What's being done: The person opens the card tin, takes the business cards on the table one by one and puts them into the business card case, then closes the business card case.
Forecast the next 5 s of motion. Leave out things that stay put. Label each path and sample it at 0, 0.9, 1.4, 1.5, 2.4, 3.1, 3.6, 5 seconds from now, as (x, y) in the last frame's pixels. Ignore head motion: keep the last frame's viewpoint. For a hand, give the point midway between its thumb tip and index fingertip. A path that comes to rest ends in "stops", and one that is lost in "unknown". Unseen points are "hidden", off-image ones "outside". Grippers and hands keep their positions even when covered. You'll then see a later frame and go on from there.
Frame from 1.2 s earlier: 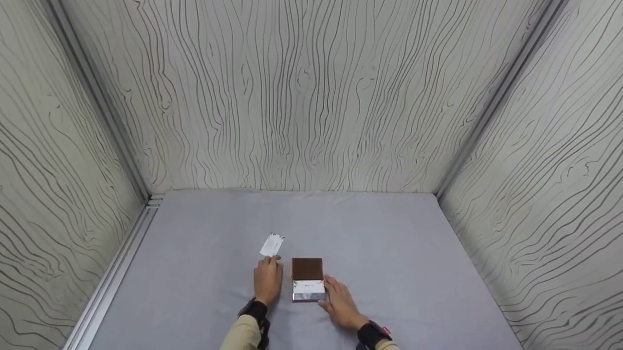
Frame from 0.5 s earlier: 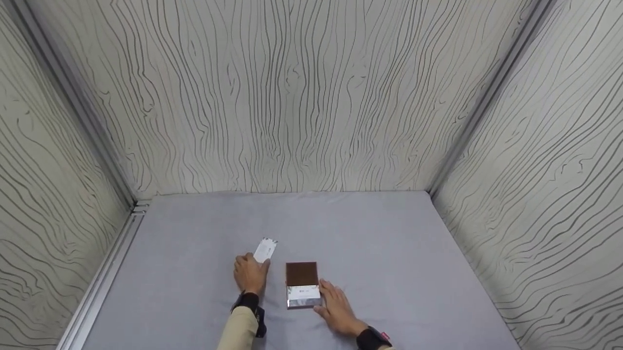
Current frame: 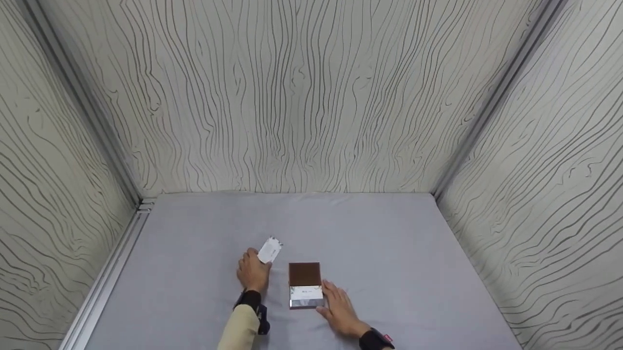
white business card: (270, 250) (266, 248) (263, 253) (264, 256) (274, 264) (288, 271) (300, 275) (309, 290)
left hand: (272, 267) (266, 263) (261, 265) (261, 264) (273, 264) (295, 266) (310, 270) (314, 288)

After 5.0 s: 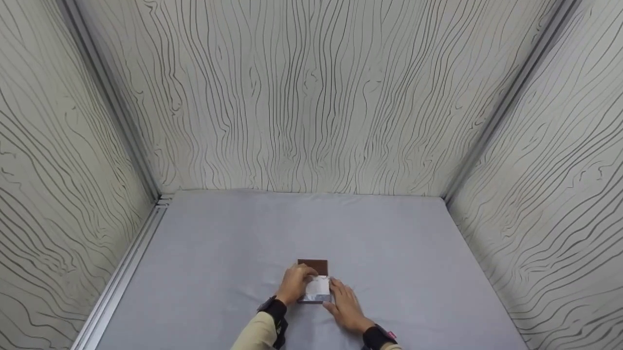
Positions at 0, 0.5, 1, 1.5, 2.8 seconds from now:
left hand: (322, 284) (321, 288) (319, 287) (307, 274) (309, 280)

